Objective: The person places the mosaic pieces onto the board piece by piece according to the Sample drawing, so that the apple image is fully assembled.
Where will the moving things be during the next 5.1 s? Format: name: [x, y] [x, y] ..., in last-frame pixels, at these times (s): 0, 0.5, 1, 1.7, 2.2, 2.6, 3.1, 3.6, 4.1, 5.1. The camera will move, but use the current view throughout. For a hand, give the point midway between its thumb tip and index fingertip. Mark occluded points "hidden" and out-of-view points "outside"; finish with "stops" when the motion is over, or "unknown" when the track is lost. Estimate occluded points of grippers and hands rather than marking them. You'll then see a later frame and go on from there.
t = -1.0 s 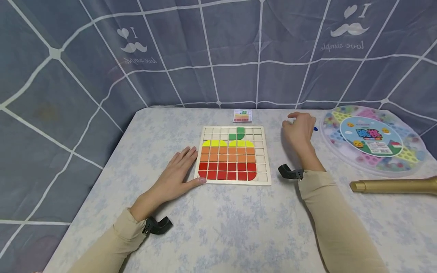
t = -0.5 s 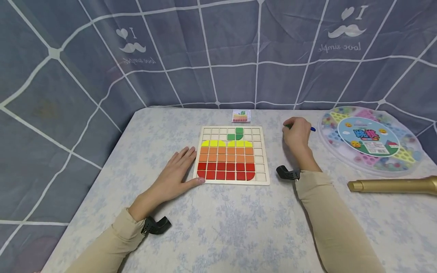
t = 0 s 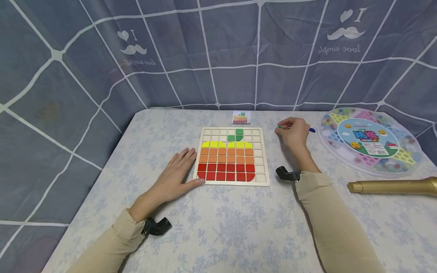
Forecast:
green quarter-circle mosaic piece: [280, 126] [263, 120] [236, 124] [232, 133] stops
dark blue-purple mosaic piece: [312, 130] [312, 130] [312, 130] [312, 130] [312, 130] [312, 130] [312, 130] [314, 128] [307, 126] [294, 124]
right hand: [277, 125] [261, 118] [236, 122] [231, 131] [251, 131] [277, 123] [285, 127] [286, 125] [286, 123] [291, 122]

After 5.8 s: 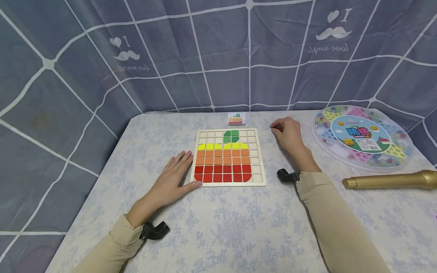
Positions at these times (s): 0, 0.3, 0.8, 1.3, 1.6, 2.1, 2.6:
dark blue-purple mosaic piece: [278, 127] [274, 129] [273, 129] [265, 131] [253, 130] [236, 136] [218, 142]
right hand: [271, 127] [271, 128] [269, 130] [262, 129] [251, 129] [219, 136] [215, 138]

